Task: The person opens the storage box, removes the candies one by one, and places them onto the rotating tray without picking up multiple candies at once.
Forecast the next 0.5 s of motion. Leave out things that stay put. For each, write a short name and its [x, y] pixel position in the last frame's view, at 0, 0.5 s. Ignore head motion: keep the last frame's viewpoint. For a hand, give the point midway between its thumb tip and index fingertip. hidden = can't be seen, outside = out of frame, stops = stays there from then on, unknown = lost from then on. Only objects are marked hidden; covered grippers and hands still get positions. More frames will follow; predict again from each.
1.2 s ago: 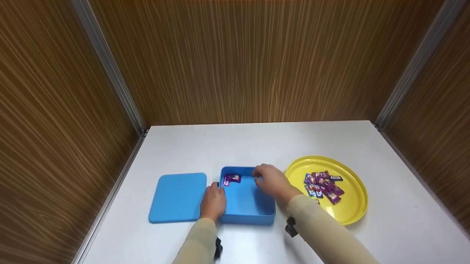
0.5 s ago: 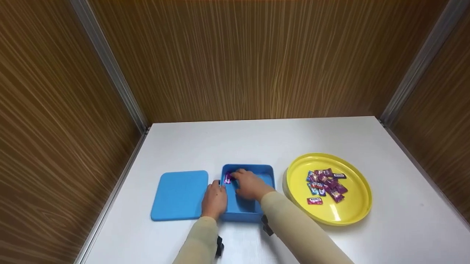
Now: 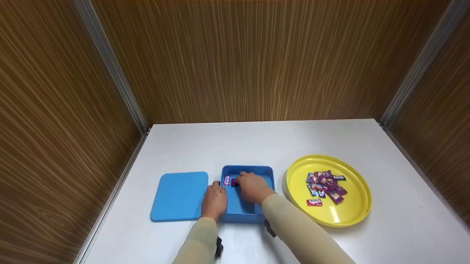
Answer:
dark purple wrapped candy: [235, 183] [243, 191]
right hand: [242, 183] [250, 189]

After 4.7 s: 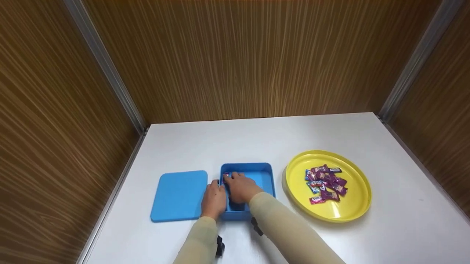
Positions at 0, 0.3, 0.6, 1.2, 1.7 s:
right hand: [231, 182] [231, 182] [235, 183] [248, 189] [261, 186]

